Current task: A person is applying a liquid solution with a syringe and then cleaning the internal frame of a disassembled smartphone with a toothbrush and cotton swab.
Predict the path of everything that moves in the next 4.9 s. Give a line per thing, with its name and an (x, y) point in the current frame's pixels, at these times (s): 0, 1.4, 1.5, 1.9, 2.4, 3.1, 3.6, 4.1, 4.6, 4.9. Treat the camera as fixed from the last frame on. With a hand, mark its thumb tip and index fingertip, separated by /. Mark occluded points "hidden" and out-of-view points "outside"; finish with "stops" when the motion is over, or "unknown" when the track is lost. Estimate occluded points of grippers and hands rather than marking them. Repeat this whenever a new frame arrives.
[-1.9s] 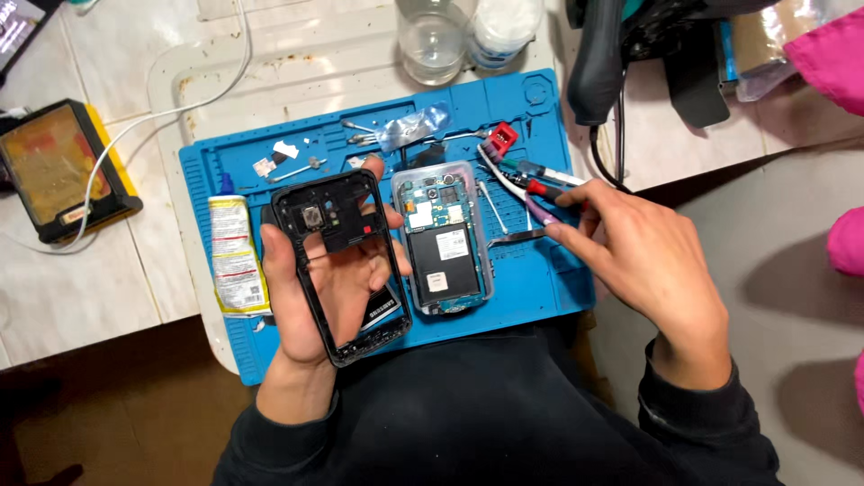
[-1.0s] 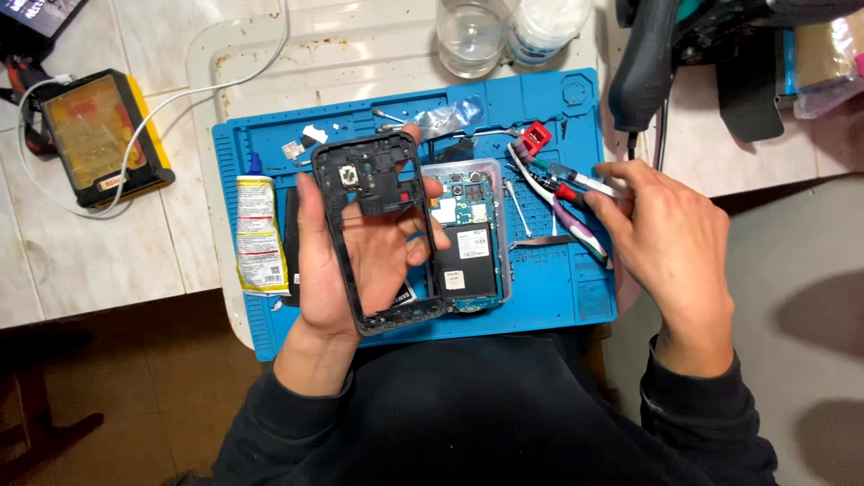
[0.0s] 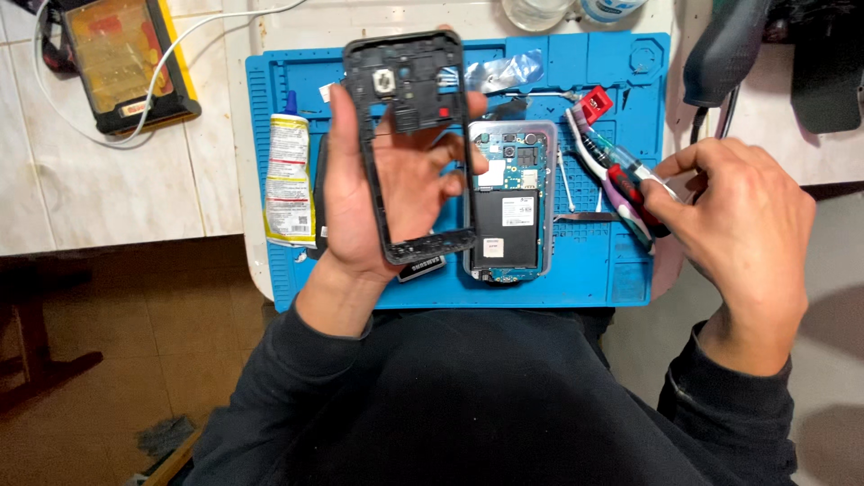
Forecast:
black smartphone inner frame: (412, 149) (438, 151) (440, 151) (448, 150) (445, 150) (445, 148) (440, 147) (447, 148) (453, 150) (456, 154)
clear syringe with green needle hub: (648, 178) (606, 251) (599, 254) (586, 252) (597, 253) (650, 245) (664, 241) (631, 244) (681, 243) (704, 243)
left hand: (333, 97)/(455, 80) (355, 94)/(493, 72) (359, 98)/(495, 73) (364, 98)/(501, 64) (362, 91)/(503, 66) (363, 89)/(500, 67) (356, 89)/(493, 65) (367, 96)/(501, 70) (373, 99)/(506, 69) (379, 97)/(510, 75)
right hand: (653, 188)/(667, 185) (619, 259)/(630, 235) (611, 257)/(624, 239) (598, 255)/(612, 237) (607, 249)/(624, 238) (658, 241)/(676, 226) (672, 239)/(696, 226) (636, 239)/(659, 229) (697, 240)/(714, 227) (715, 236)/(736, 223)

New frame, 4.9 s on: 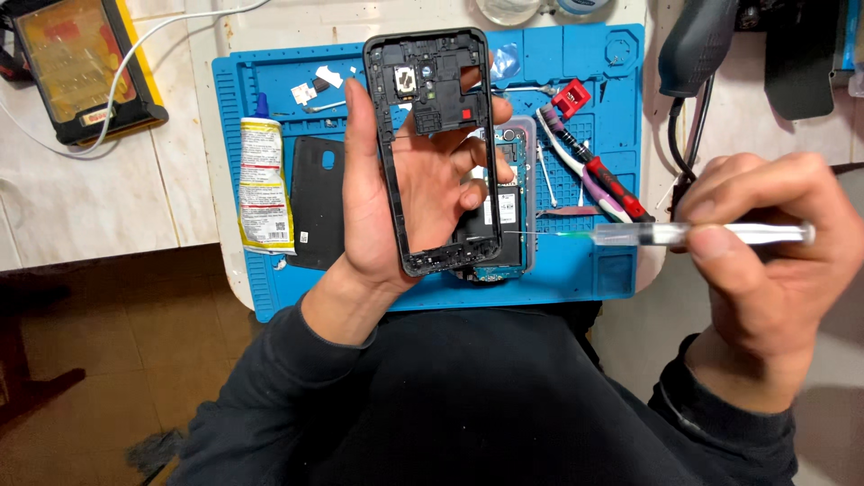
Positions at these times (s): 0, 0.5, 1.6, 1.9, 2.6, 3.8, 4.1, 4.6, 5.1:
black smartphone inner frame: (433, 153) (436, 162) (458, 183) (458, 185) (465, 180) (478, 206) stops
clear syringe with green needle hub: (686, 235) (661, 231) (652, 153) (650, 144) (597, 230) (627, 119) (607, 142) (610, 152) (652, 128)
left hand: (349, 96)/(485, 70) (362, 100)/(486, 86) (404, 130)/(488, 102) (402, 130)/(491, 110) (394, 112)/(519, 113) (416, 136)/(538, 147) (415, 137)/(534, 145) stops
right hand: (696, 227)/(716, 213) (660, 224)/(684, 216) (631, 139)/(672, 125) (622, 125)/(668, 112) (579, 231)/(602, 209) (620, 100)/(645, 77) (589, 130)/(626, 104) (591, 143)/(626, 121) (618, 144)/(654, 115)

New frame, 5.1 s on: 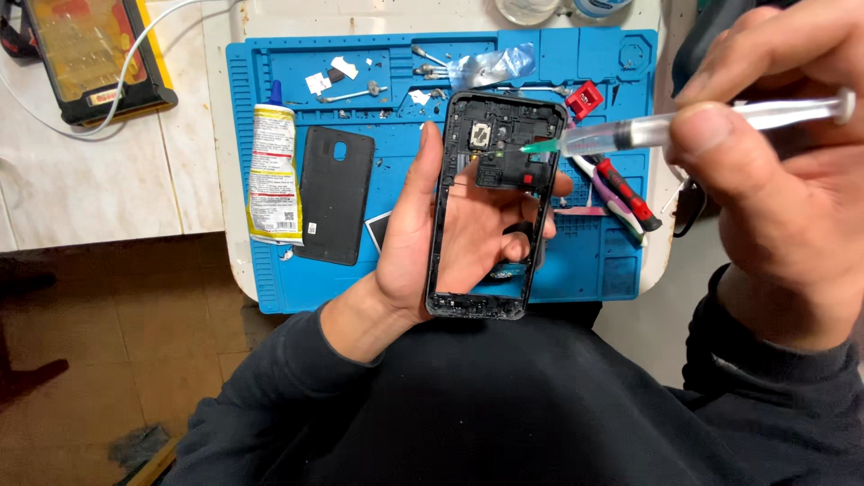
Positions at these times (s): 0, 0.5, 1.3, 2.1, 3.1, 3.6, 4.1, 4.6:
clear syringe with green needle hub: (679, 128) (673, 118) (684, 102) (733, 117) (711, 173) (699, 174) (737, 151) (722, 172)
right hand: (644, 142)/(680, 116) (643, 126)/(678, 100) (662, 114)/(698, 92) (703, 129)/(739, 110) (702, 160)/(741, 144) (680, 156)/(716, 144) (700, 146)/(737, 130) (717, 153)/(753, 140)

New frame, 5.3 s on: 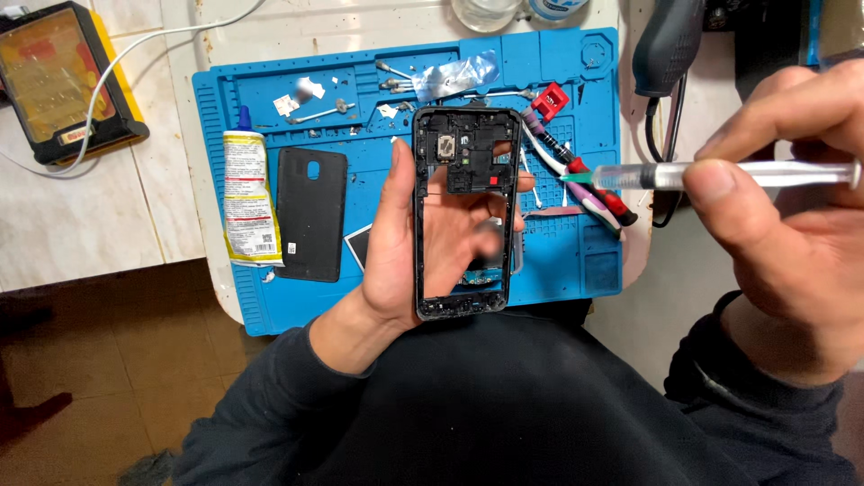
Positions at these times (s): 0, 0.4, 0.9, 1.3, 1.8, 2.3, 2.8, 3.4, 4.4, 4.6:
clear syringe with green needle hub: (705, 175) (707, 173) (708, 169) (691, 159) (709, 147) (682, 154) (667, 172) (680, 177) (611, 172) (639, 158)
left hand: (398, 150)/(510, 142) (400, 150)/(509, 140) (400, 150)/(507, 140) (401, 152)/(506, 140) (405, 154)/(511, 144) (401, 148)/(516, 147) (397, 149)/(511, 143) (401, 148)/(516, 146) (409, 155)/(522, 164) (410, 157)/(524, 160)
right hand: (687, 157)/(718, 146) (681, 165)/(714, 148) (694, 154)/(722, 143) (682, 142)/(717, 137) (678, 141)/(716, 133) (674, 143)/(717, 129) (650, 157)/(694, 144) (650, 162)/(690, 155) (592, 168)/(627, 155) (627, 152)/(662, 131)

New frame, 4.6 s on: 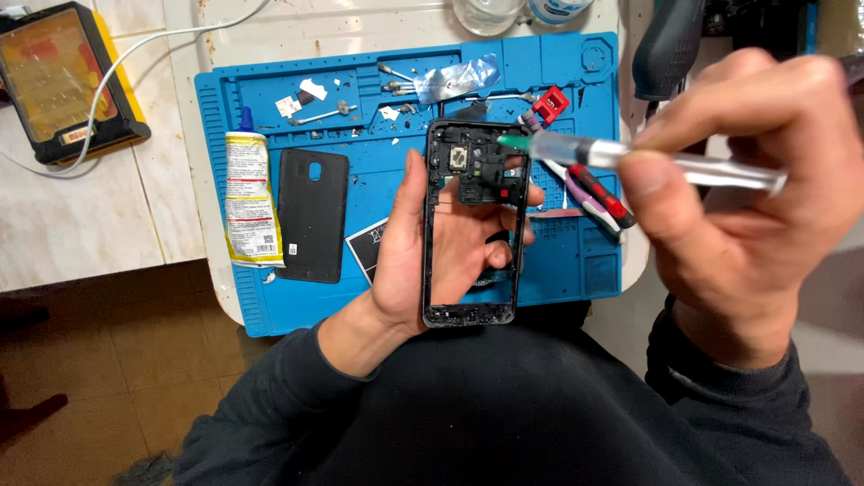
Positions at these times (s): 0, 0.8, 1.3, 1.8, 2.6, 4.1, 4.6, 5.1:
black smartphone inner frame: (474, 223) (477, 225) (474, 224) (473, 223) (458, 208) (437, 190) (439, 198) (438, 199)
clear syringe with green needle hub: (639, 161) (629, 147) (664, 150) (726, 166) (723, 192) (662, 268) (664, 248) (674, 228)
left hand: (411, 159)/(524, 163) (417, 160)/(528, 163) (409, 158)/(524, 158) (407, 156)/(524, 157) (387, 143)/(506, 140) (358, 126)/(489, 125) (360, 134)/(493, 131) (360, 135)/(495, 132)
right hand: (627, 154)/(661, 134) (627, 135)/(666, 123) (666, 139)/(704, 125) (708, 156)/(739, 148) (680, 218)/(705, 191) (648, 270)/(665, 247) (654, 250)/(675, 226) (670, 225)/(697, 196)

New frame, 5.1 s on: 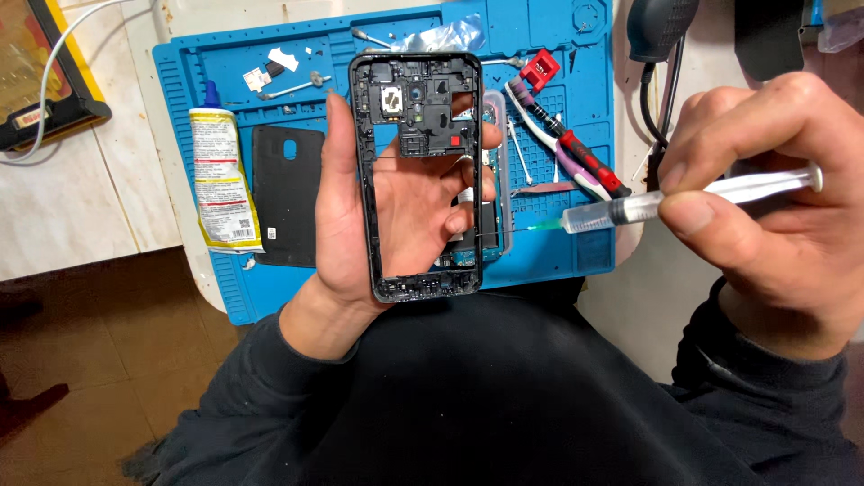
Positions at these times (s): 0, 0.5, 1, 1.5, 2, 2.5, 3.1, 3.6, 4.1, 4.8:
black smartphone inner frame: (420, 177) (421, 180) (426, 183) (431, 184) (438, 171) (434, 175) (436, 175) (433, 168) (434, 168) (442, 169)
clear syringe with green needle hub: (672, 203) (681, 183) (694, 144) (713, 79) (572, 239) (554, 245) (562, 246) (553, 244) (568, 244) (566, 234)
left hand: (331, 109)/(480, 102) (332, 111)/(480, 104) (338, 111)/(485, 106) (346, 111)/(489, 105) (354, 103)/(487, 92) (346, 104)/(480, 95) (348, 103)/(481, 93) (346, 100)/(480, 91) (349, 101)/(485, 90) (357, 101)/(490, 89)
right hand: (668, 199)/(697, 166) (682, 179)/(709, 147) (684, 146)/(706, 113) (674, 121)/(690, 91) (584, 240)/(593, 206) (556, 246)/(566, 220) (561, 244)/(574, 220) (555, 245)/(568, 219) (563, 242)/(580, 216) (570, 233)/(581, 204)

